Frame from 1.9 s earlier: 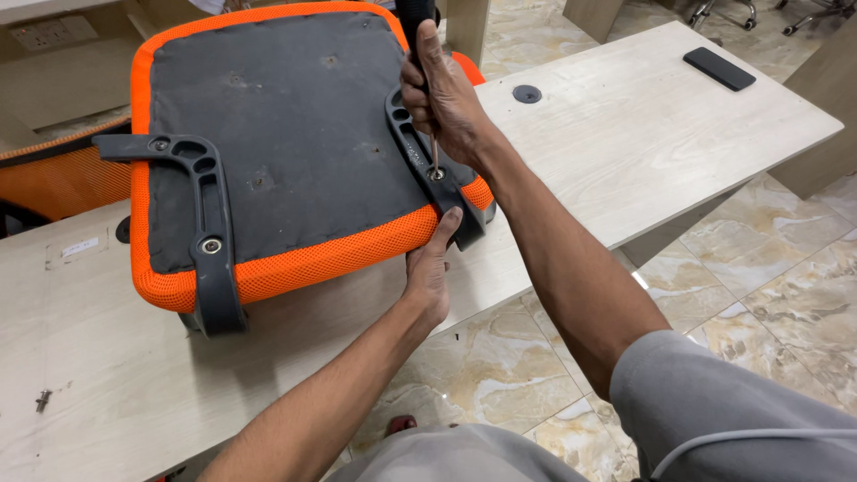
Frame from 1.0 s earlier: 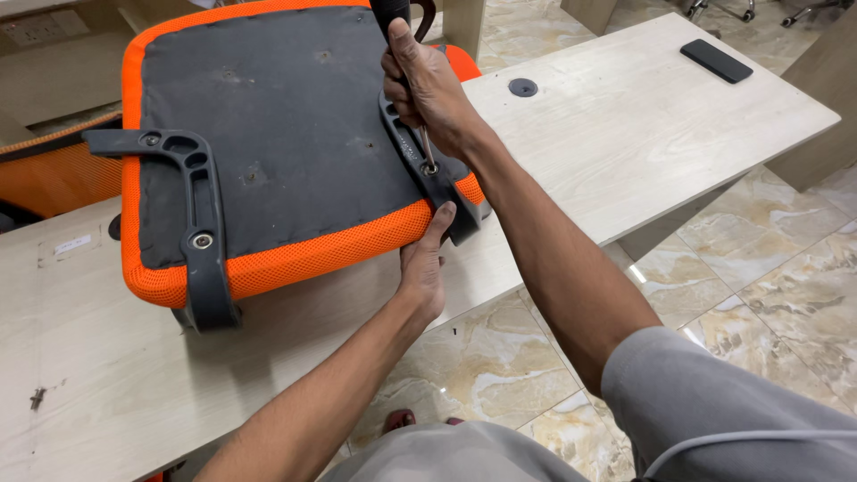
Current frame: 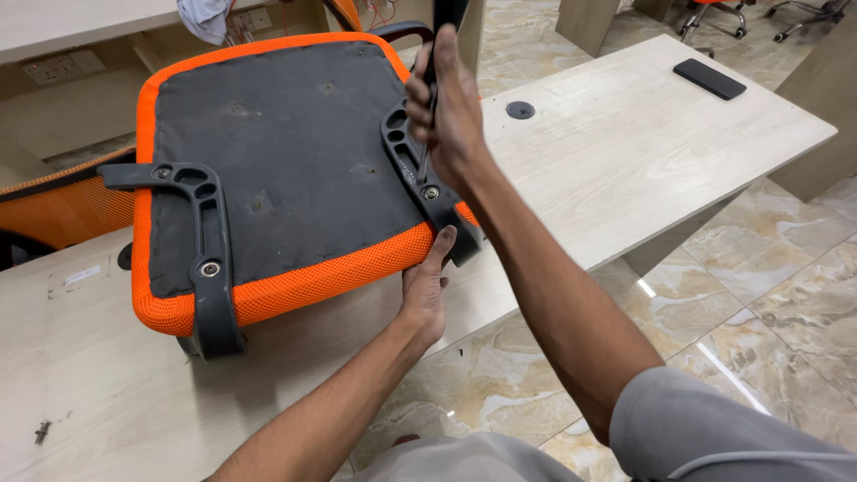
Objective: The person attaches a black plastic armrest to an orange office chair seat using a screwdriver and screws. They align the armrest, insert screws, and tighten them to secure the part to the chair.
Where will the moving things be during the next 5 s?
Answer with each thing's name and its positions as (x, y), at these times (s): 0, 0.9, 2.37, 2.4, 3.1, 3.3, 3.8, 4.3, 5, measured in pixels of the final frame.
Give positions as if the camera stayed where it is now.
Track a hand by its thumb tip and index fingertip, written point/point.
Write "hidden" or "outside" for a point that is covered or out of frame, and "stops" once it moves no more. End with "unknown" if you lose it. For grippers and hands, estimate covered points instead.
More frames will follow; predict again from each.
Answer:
black-handled screwdriver: (439, 60) (424, 76) (408, 66) (408, 67) (416, 59) (392, 70) (399, 64) (405, 68) (407, 75)
left hand: (453, 235)/(440, 235) (423, 178)/(435, 167) (422, 184)/(431, 178) (422, 184)/(430, 178) (417, 183)/(426, 191) (427, 184)/(431, 178) (415, 178)/(406, 197) (425, 168)/(437, 165) (415, 173)/(435, 169)
right hand: (450, 44)/(425, 83) (413, 93)/(406, 73) (394, 70)/(394, 82) (396, 71)/(395, 82) (417, 60)/(403, 87) (407, 62)/(389, 100) (397, 67)/(391, 98) (399, 71)/(389, 87) (390, 78)/(391, 70)

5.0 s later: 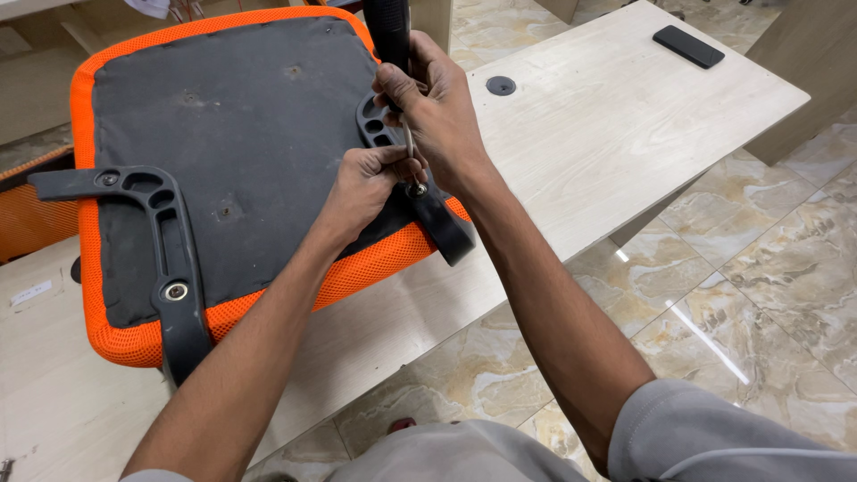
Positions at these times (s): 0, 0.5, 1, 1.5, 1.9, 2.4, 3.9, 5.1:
black-handled screwdriver: (395, 64) (409, 49) (407, 41) (410, 51) (390, 63) (396, 70) stops
left hand: (403, 170)/(425, 165) (403, 171)/(420, 172) (408, 174)/(424, 167) (404, 177)/(421, 167) (423, 177)/(428, 182) (424, 174)/(433, 178) (415, 182)/(428, 178) (399, 156)/(393, 126)
right hand: (376, 69)/(376, 58) (395, 58)/(388, 76) (399, 47)/(385, 62) (406, 45)/(394, 74) (405, 51)/(372, 81) (380, 80)/(383, 55) (403, 70)/(383, 81) (412, 55)/(384, 77)

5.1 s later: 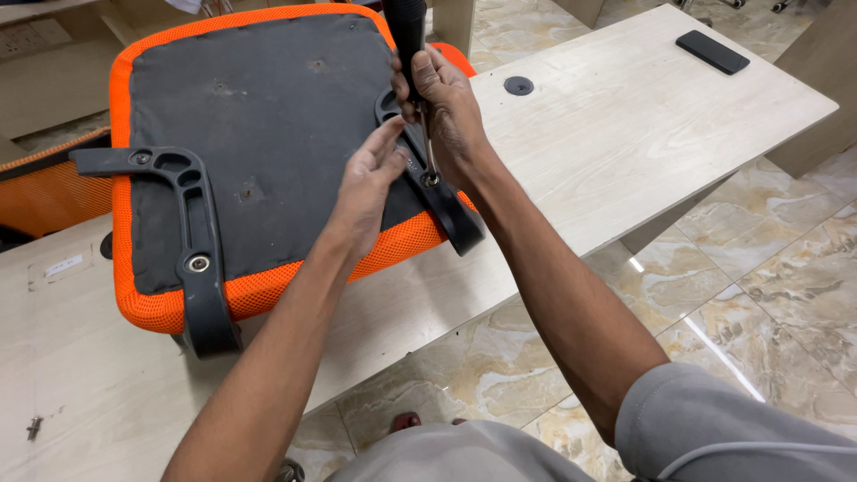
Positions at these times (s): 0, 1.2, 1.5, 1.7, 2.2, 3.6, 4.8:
black-handled screwdriver: (411, 60) (416, 50) (396, 56) (383, 60) (392, 66) (397, 66) (386, 56)
left hand: (407, 148)/(403, 120) (405, 174)/(423, 166) (408, 173)/(427, 162) (404, 174)/(422, 161) (420, 174)/(431, 172) (435, 185)/(424, 177) (439, 177)/(431, 172)
right hand: (421, 49)/(395, 71) (422, 52)/(401, 86) (420, 47)/(397, 92) (405, 52)/(377, 92) (418, 50)/(395, 97) (416, 44)/(389, 94) (415, 25)/(387, 82)

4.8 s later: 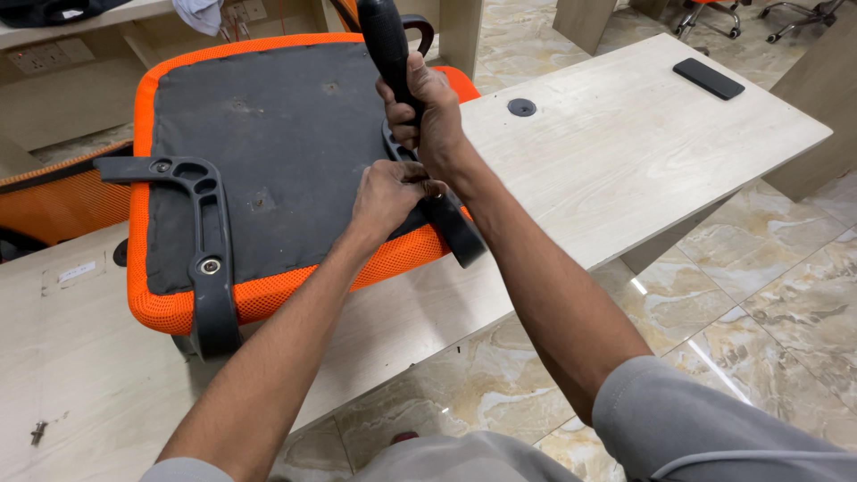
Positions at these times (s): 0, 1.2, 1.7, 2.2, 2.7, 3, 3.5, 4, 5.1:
black-handled screwdriver: (395, 74) (386, 73) (429, 87) (409, 91) (411, 82) (383, 90) (432, 85) (396, 90) (410, 89)
left hand: (443, 188)/(435, 183) (424, 180)/(427, 173) (424, 166)/(433, 164) (426, 178)/(434, 172) (419, 185)/(415, 198) (422, 183)/(427, 186) (428, 187)/(437, 184) (425, 190)/(429, 192) (423, 187)/(434, 183)
right hand: (422, 47)/(396, 98) (394, 72)/(377, 94) (409, 84)/(406, 74) (389, 104)/(394, 76) (418, 90)/(396, 113) (398, 90)/(383, 117) (423, 86)/(414, 99) (414, 86)/(397, 113) (403, 105)/(396, 89)

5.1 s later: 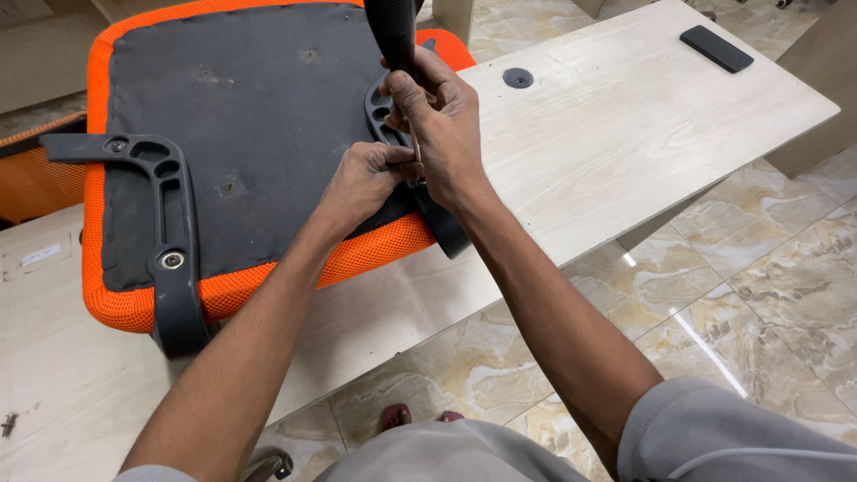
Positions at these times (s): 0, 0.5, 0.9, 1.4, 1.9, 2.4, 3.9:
black-handled screwdriver: (399, 60) (389, 58) (393, 61) (404, 76) (396, 54) (428, 47) (419, 73)
left hand: (413, 170)/(424, 166) (410, 172)/(419, 173) (408, 175)/(414, 181) (429, 178)/(429, 177) (416, 175)/(419, 176) (429, 166)/(436, 165) (439, 261)/(441, 271)
right hand: (390, 79)/(383, 59) (378, 83)/(375, 61) (387, 83)/(378, 69) (428, 80)/(399, 100) (389, 62)/(375, 77) (440, 30)/(402, 59) (409, 61)/(400, 29)

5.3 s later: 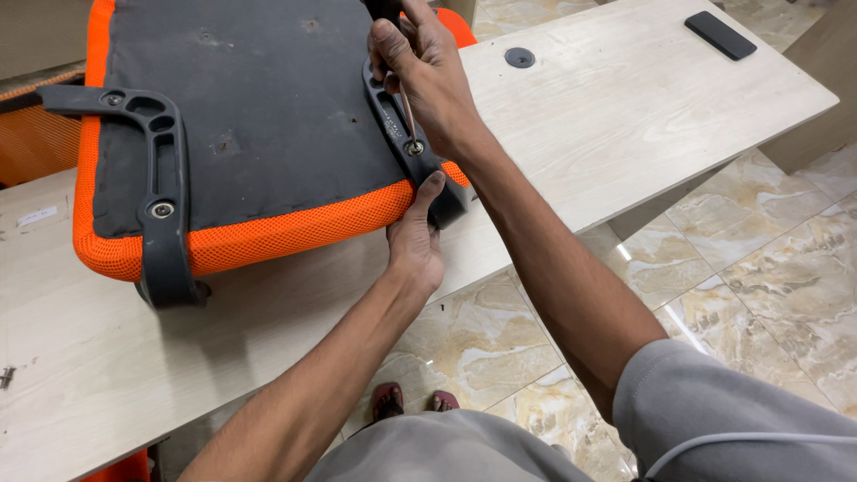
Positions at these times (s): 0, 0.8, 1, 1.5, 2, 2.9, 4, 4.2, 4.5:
black-handled screwdriver: (391, 37) (404, 31) (402, 38) (391, 28) (394, 41) (395, 41) (356, 44) (378, 42) (417, 43)
left hand: (445, 182)/(423, 180) (444, 187)/(425, 181) (445, 185)/(424, 182) (449, 188)/(435, 181) (442, 190)/(426, 183) (449, 191)/(427, 187) (432, 219)/(431, 207) (376, 210)/(396, 205) (383, 178)/(408, 164)
right hand: (378, 29)/(366, 15) (390, 23)/outside (386, 27)/outside (387, 34)/(368, 13) (409, 20)/(372, 18) (403, 35)/(369, 42) (368, 40)/(350, 67) (384, 38)/(368, 65) (431, 23)/(396, 55)

